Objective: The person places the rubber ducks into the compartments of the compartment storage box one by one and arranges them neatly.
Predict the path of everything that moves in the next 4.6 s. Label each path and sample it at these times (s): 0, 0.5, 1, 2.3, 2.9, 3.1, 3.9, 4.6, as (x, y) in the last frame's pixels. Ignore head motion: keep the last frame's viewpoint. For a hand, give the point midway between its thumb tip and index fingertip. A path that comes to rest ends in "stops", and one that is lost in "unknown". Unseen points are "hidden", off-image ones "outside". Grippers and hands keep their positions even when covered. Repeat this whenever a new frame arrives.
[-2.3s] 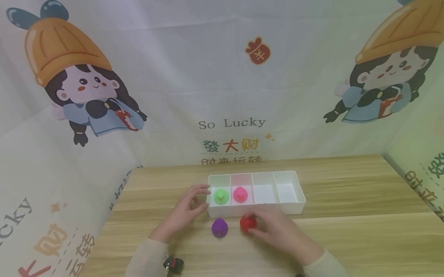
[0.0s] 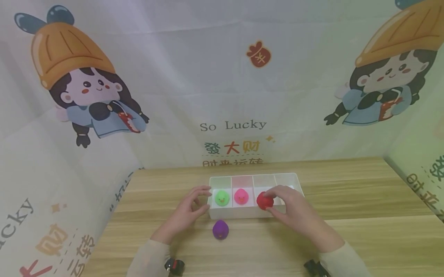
right hand: (257, 199) (260, 194) (259, 191) (256, 191) (255, 191) (255, 191) (256, 192) (252, 188)

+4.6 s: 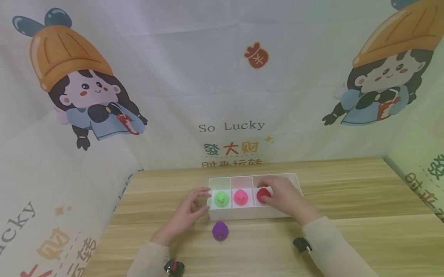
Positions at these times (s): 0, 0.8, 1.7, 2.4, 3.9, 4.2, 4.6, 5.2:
right hand: (251, 189) (245, 194) (235, 208) (226, 219) (214, 227) stops

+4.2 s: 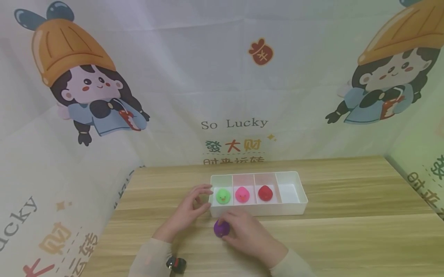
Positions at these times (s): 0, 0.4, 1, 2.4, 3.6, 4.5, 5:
purple rubber duck: (222, 228) (222, 228) (222, 228) (232, 226) (248, 220) (257, 215) (262, 212)
right hand: (215, 224) (215, 224) (214, 223) (223, 223) (240, 216) (248, 212) (253, 210)

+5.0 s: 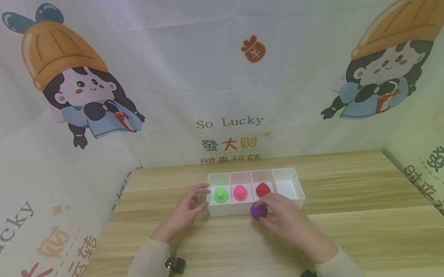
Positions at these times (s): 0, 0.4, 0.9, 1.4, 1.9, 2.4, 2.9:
purple rubber duck: (259, 210) (264, 205) (275, 198) (282, 192) (287, 188) stops
right hand: (250, 208) (255, 204) (265, 196) (273, 191) (278, 186) stops

